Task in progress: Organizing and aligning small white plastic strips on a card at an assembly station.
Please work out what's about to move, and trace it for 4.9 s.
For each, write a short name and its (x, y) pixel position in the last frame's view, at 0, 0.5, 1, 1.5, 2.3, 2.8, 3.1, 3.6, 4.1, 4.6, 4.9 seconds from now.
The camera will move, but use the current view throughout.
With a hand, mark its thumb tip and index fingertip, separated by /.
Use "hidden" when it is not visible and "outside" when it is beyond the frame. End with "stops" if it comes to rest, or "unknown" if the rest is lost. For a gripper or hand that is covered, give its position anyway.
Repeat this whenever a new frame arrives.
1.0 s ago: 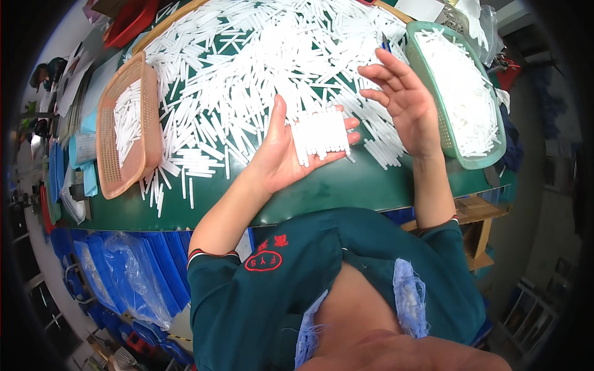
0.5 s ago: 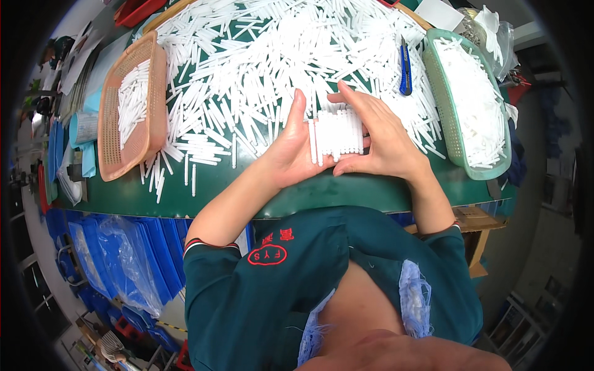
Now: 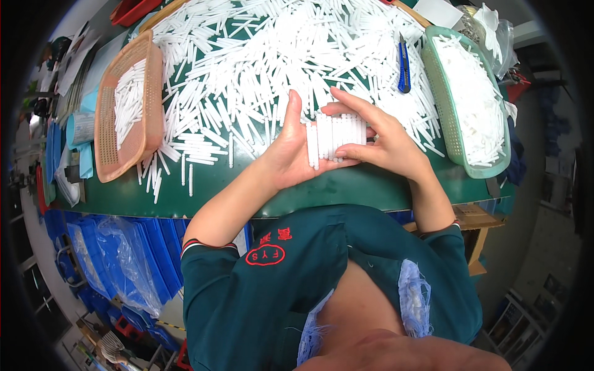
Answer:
bunch of white plastic strips: (336, 137) (340, 144) (336, 145) (341, 146) (344, 150) (343, 150) (342, 142) (338, 138) stops
white plastic strip: hidden hidden hidden hidden hidden (348, 143) (472, 63) hidden hidden hidden hidden
left hand: (287, 87)/(355, 114) (288, 94)/(361, 121) (289, 92)/(357, 117) (286, 92)/(365, 123) (296, 96)/(366, 126) (297, 95)/(371, 130) (286, 88)/(364, 122) (278, 87)/(361, 116) stops
right hand: (345, 151)/(335, 90) (342, 174)/(329, 102) (329, 178)/(324, 113) (345, 150)/(343, 115) (343, 154)/(341, 132) (363, 134)/(360, 124) (474, 76)/(467, 70) (494, 108)/(465, 64) (360, 133)/(361, 109) (447, 80)/(439, 70) (490, 88)/(473, 63)

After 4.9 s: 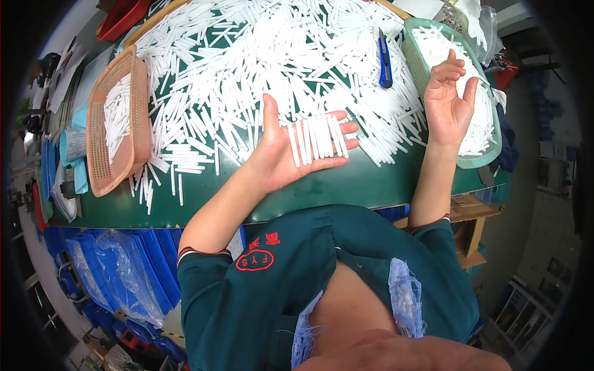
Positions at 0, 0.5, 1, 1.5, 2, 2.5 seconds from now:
bunch of white plastic strips: (317, 139) (313, 135) (311, 136) (306, 132) (308, 132) (330, 138)
white plastic strip: hidden (334, 133) (335, 132) (424, 83) hidden hidden
left hand: (258, 92)/(344, 115) (252, 92)/(338, 109) (251, 92)/(335, 106) (251, 90)/(331, 103) (247, 88)/(335, 104) (264, 90)/(346, 117)
right hand: (474, 76)/(455, 52) (335, 168)/(321, 91) (332, 162)/(318, 102) (437, 127)/(398, 52) (376, 116)/(364, 63) (313, 141)/(319, 82)

